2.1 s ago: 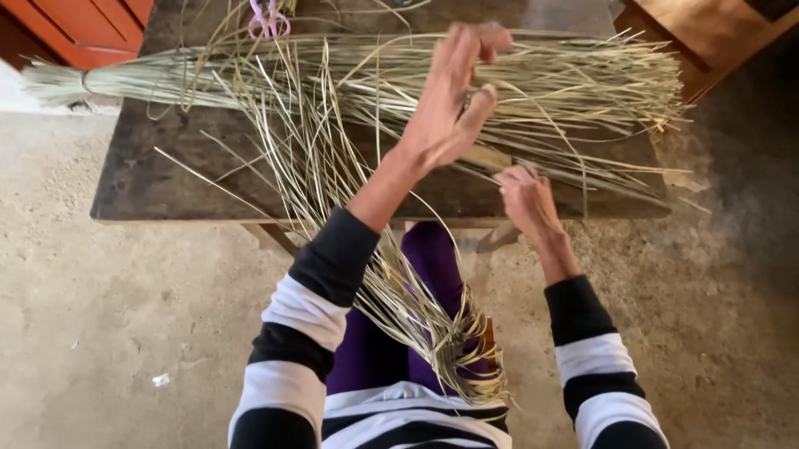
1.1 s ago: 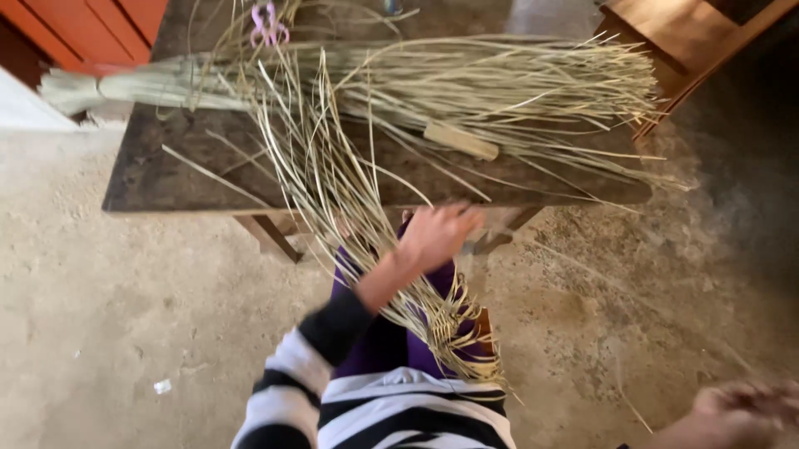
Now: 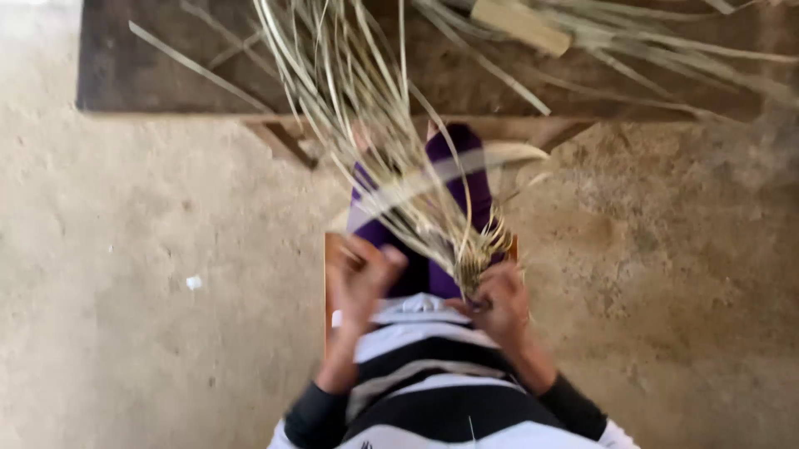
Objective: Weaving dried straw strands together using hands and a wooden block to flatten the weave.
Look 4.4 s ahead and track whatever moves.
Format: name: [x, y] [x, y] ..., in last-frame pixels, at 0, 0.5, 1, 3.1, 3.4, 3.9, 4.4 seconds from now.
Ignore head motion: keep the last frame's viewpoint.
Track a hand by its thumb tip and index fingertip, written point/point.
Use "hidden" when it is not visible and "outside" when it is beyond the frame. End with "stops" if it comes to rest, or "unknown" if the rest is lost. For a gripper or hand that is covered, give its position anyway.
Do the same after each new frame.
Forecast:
wooden block: [521, 25] [521, 25] [521, 25] [521, 25] [521, 25] [498, 16] outside
partly woven straw piece: [449, 243] [453, 239] [447, 246] [468, 196] [468, 196] [427, 175] [415, 177]
single straw strand: [437, 175] [501, 264] [458, 159] [606, 231] [600, 158] [507, 151] [487, 142]
left hand: [398, 250]/[385, 238] [456, 265]/[442, 267] [370, 113]/[372, 115] [407, 188]/[427, 183] [462, 187]/[454, 189] [492, 198]/[483, 203] [485, 188]/[479, 192]
right hand: [449, 300]/[483, 302] [451, 287]/[467, 299] [454, 286]/[470, 303] outside [694, 227]/[715, 238] [515, 46]/[524, 19] [590, 16]/[592, 5]

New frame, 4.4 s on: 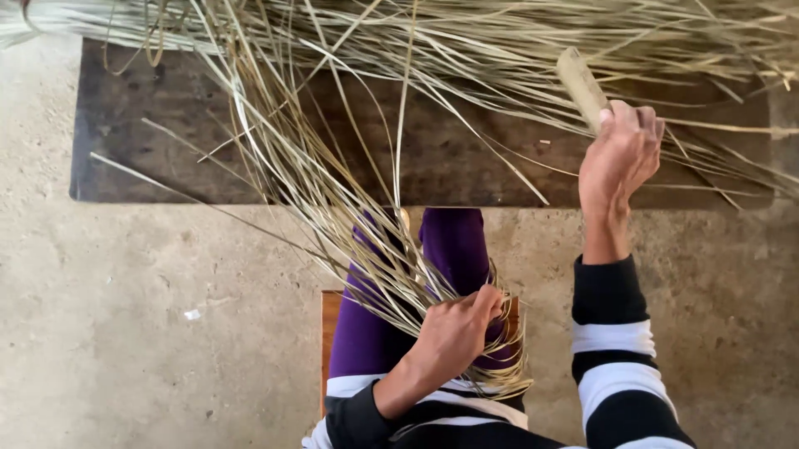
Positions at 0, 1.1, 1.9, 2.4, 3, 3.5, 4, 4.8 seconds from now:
wooden block: [587, 95] [453, 166] stops
partly woven straw piece: [422, 302] [427, 298] [425, 295] [421, 295] [422, 307] [424, 315] stops
single straw strand: [502, 306] [509, 298] [510, 301] [508, 304] [514, 318] [520, 324] [526, 327] [519, 327]
single straw strand: hidden hidden hidden hidden hidden hidden [737, 174] [534, 98]
left hand: [495, 309]/[489, 312] [489, 310]/[496, 305] [501, 313]/[504, 304] [484, 314]/[493, 307] [495, 327]/[501, 317] [507, 333]/[505, 325] [508, 332]/[512, 332] [500, 331]/[506, 329]
right hand: [609, 119]/[612, 109] [536, 91]/[526, 95] [511, 42]/[504, 45] [496, 45]/[499, 44] [521, 53]/[531, 51] [631, 65]/[616, 54] outside [537, 108]/[546, 92]

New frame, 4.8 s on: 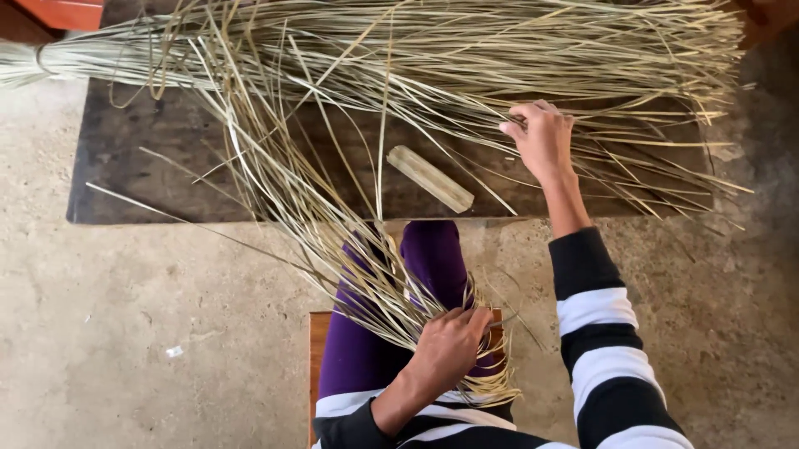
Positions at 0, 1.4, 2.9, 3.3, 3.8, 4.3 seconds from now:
partly woven straw piece: [412, 318] [441, 362] [442, 352] [441, 354] [438, 361] [427, 342]
single straw strand: [499, 321] [485, 276] [482, 381] [476, 377] [475, 373] [433, 379]
single straw strand: [499, 118] [522, 311] [492, 376] [484, 371] [480, 373] [437, 379]
left hand: [482, 325]/[487, 324] [484, 276]/[491, 291] [449, 388]/[469, 386] [447, 395]/[458, 391] [396, 391]/[407, 331] [415, 398]/[433, 388]
right hand: [503, 127]/[509, 113] outside [504, 373]/[498, 372] [499, 368]/[495, 366] [465, 384]/[455, 378] [429, 394]/[439, 393]

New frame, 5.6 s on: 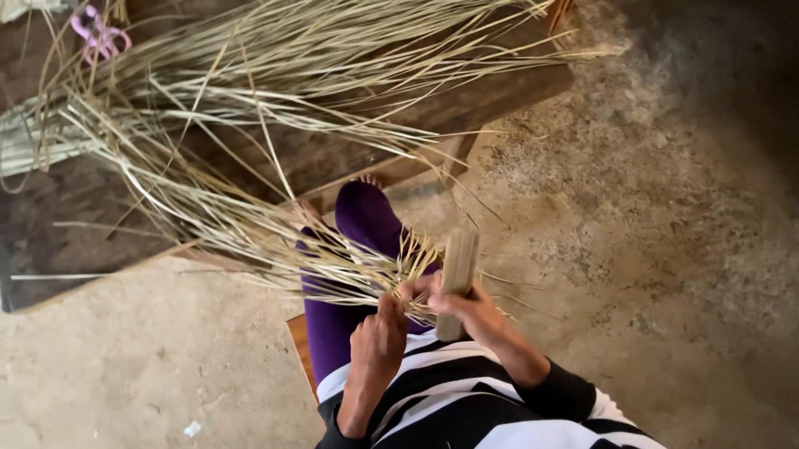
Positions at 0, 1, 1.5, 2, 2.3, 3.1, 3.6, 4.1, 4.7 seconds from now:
wooden block: [457, 279] [415, 255] [465, 196] [409, 237] [417, 284] [458, 229] [539, 183] [565, 165] [440, 380]
single straw strand: [409, 297] [405, 308] [359, 315] [355, 304] [401, 292] [407, 321] [402, 331] [407, 315] [370, 362]
single straw strand: [412, 297] [406, 305] [366, 309] [358, 309] [403, 290] [410, 316] [408, 326] [412, 309] [373, 362]
left hand: [401, 311]/[391, 314] [395, 323]/[396, 328] [270, 386]/[262, 408] [310, 335]/[285, 306] [395, 297]/[397, 308] [380, 361]/[382, 368] [322, 411]/[321, 422] [274, 436]/[270, 447] [362, 363]/[370, 359]
right hand: [429, 304]/[429, 304] [412, 265]/[406, 255] [457, 203]/[459, 209] [412, 247]/[421, 256] [406, 276]/[412, 287] [450, 225]/[449, 224] [537, 177]/[544, 164] [557, 172]/[565, 166] [384, 370]/[396, 367]

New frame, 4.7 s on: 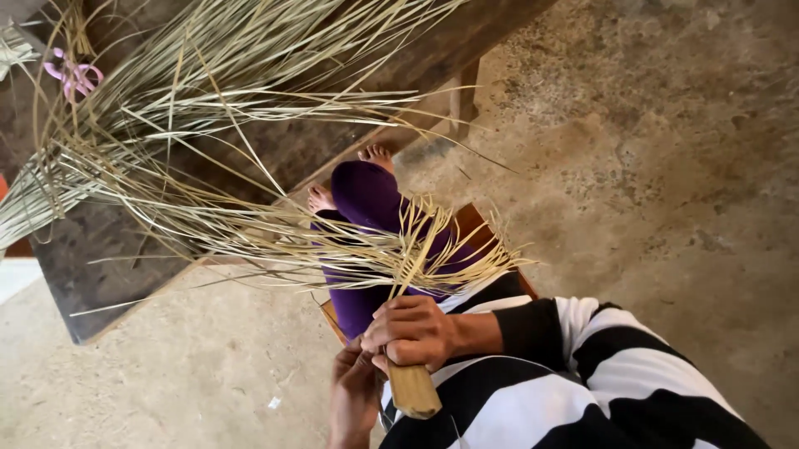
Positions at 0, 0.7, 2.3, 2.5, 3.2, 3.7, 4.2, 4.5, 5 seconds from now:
wooden block: [409, 378] [422, 234] [314, 131] [313, 109] [306, 103] stops
single straw strand: [372, 349] [388, 319] [188, 435] [208, 413] [336, 330] [530, 262] [236, 72] [251, 92] [259, 85]
single straw strand: [375, 349] [389, 314] [202, 432] [221, 412] [344, 320] [532, 248] [238, 62] [265, 85] [276, 77]
left hand: [372, 347]/[381, 341] [370, 363]/[370, 387] [88, 447]/[105, 440] [123, 404]/[134, 403] [369, 366]/[362, 363] [332, 355]/[328, 357] [263, 137]/[271, 145] [287, 140]/[291, 143] [293, 132]/[282, 137]
right hand: [373, 363]/[388, 356] [410, 218]/[416, 237] [328, 131]/[326, 121] [331, 106]/[333, 81] [349, 371]/[334, 374] [694, 199]/[689, 194] [388, 17]/outside [377, 102]/[372, 93] [389, 126]/[384, 121]

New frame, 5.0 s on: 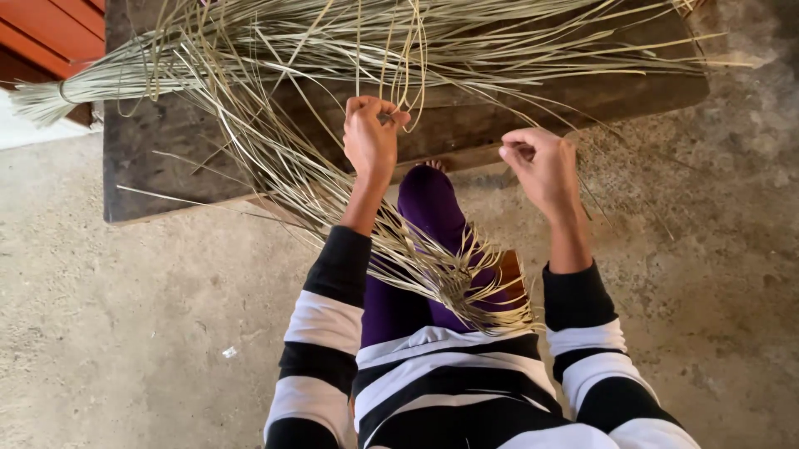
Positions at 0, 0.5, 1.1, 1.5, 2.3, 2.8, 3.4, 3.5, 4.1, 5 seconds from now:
single straw strand: [402, 62] [402, 69] [395, 77] [390, 83] [381, 69] [410, 67] [387, 73] [393, 65] [399, 91] [399, 91]
single straw strand: [421, 62] [426, 76] [426, 82] [425, 86] [524, 164] [540, 160] [622, 159] [536, 213] [532, 207] [704, 233]
left hand: [408, 117]/[397, 118] [396, 121]/[397, 124] [388, 130]/[392, 134] [391, 129]/[397, 132] [378, 126]/[378, 127] [430, 148]/[424, 130] [395, 118]/[392, 116] [398, 128]/[400, 104] [546, 241]/[557, 231] [505, 146]/[542, 122]
right hand: [506, 152]/[504, 146] [420, 143]/[413, 132] [408, 138]/[405, 131] [420, 125]/[420, 115] [519, 177]/[516, 174] [499, 182]/[498, 178] [685, 231]/[671, 241] [572, 234]/[570, 238] [569, 249]/[568, 245] [788, 315]/[794, 317]

